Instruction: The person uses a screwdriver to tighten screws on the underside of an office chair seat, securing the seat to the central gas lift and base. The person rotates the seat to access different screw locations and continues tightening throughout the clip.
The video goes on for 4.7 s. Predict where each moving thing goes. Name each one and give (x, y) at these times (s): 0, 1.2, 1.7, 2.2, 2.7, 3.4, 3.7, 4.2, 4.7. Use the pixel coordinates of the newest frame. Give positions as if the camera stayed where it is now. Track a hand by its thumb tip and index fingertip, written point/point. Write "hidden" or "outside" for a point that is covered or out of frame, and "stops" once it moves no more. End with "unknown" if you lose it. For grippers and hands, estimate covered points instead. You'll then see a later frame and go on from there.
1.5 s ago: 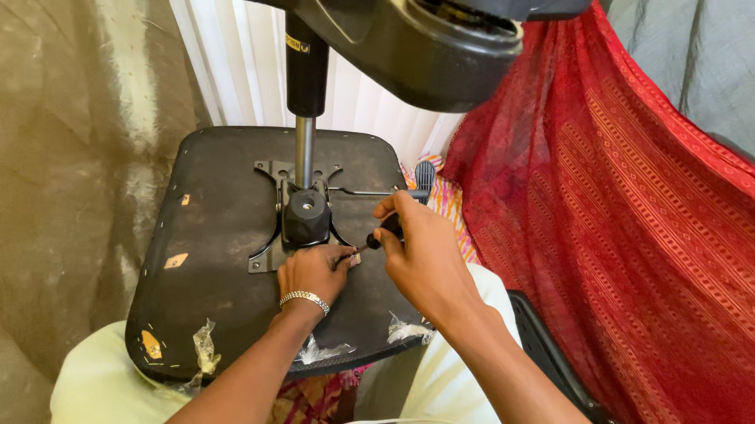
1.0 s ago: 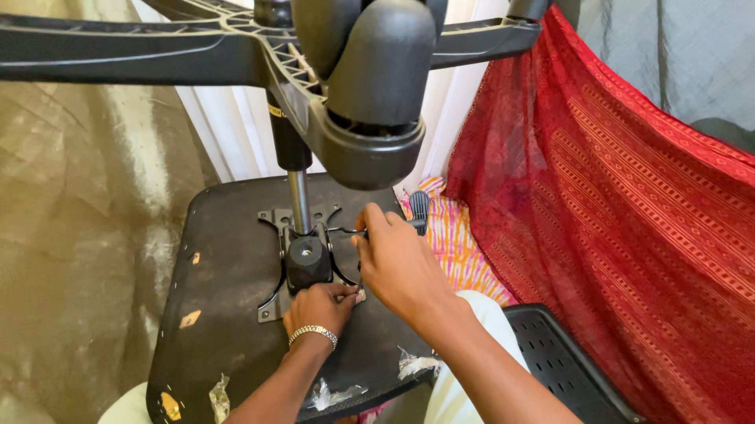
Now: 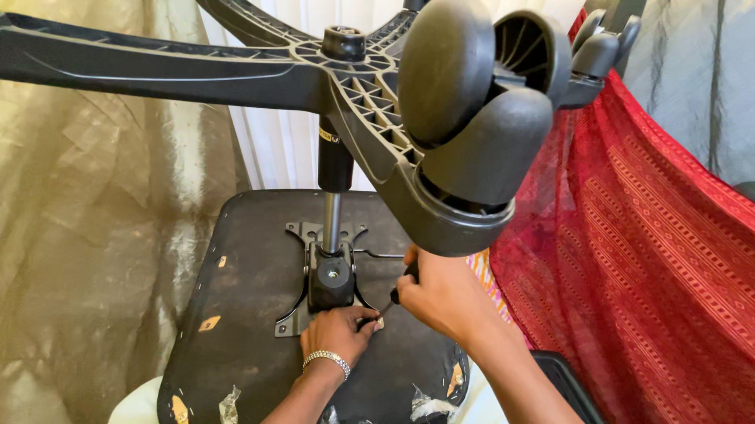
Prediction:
black-handled screwdriver: (400, 291) (380, 309) (384, 276) (385, 289) (391, 293) (384, 283) (385, 292) (389, 275) (384, 276)
left hand: (377, 324)/(373, 316) (377, 324)/(372, 316) (376, 322)/(372, 314) (373, 321)/(370, 313) (373, 320)/(371, 311) (362, 317)/(369, 309) stops
right hand: (408, 273)/(413, 257) (385, 246)/(404, 234) (382, 273)/(392, 254) (390, 285)/(388, 267) (400, 260)/(402, 248) (382, 267)/(380, 254) (388, 237)/(422, 221) (385, 249)/(398, 237) (384, 260)/(387, 252)

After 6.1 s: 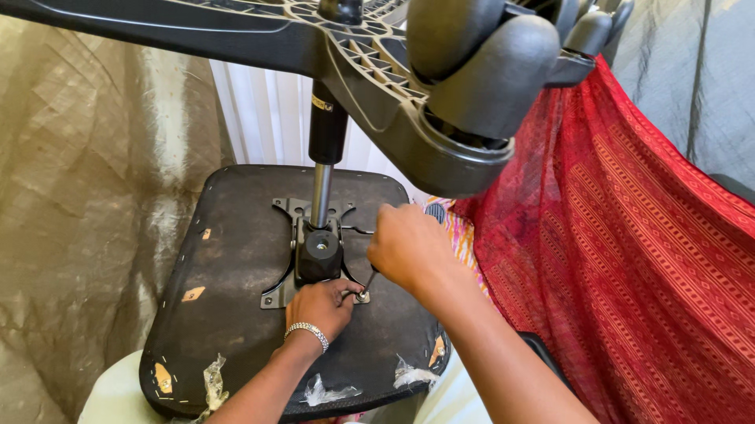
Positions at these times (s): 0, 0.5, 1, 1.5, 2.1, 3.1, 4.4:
black-handled screwdriver: (374, 269) (371, 270) (370, 246) (364, 222) (415, 201) (381, 248) (389, 250)
right hand: (385, 241)/(391, 236) (368, 218)/(383, 215) (340, 198)/(352, 203) (338, 129)/(348, 157) (445, 118)/(420, 136) (375, 244)/(378, 220) (386, 244)/(391, 218)

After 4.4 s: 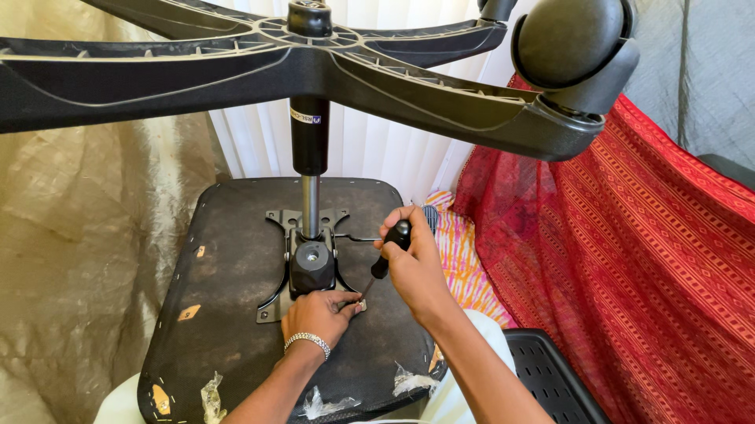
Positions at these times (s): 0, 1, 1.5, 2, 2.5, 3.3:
black-handled screwdriver: (387, 256) (371, 250) (373, 250) (382, 248) (376, 249) (389, 231)
right hand: (384, 250)/(387, 224) (355, 235)/(361, 216) (359, 238)/(378, 216) (366, 234)/(380, 213) (380, 233)/(381, 206) (386, 208)/(390, 186)

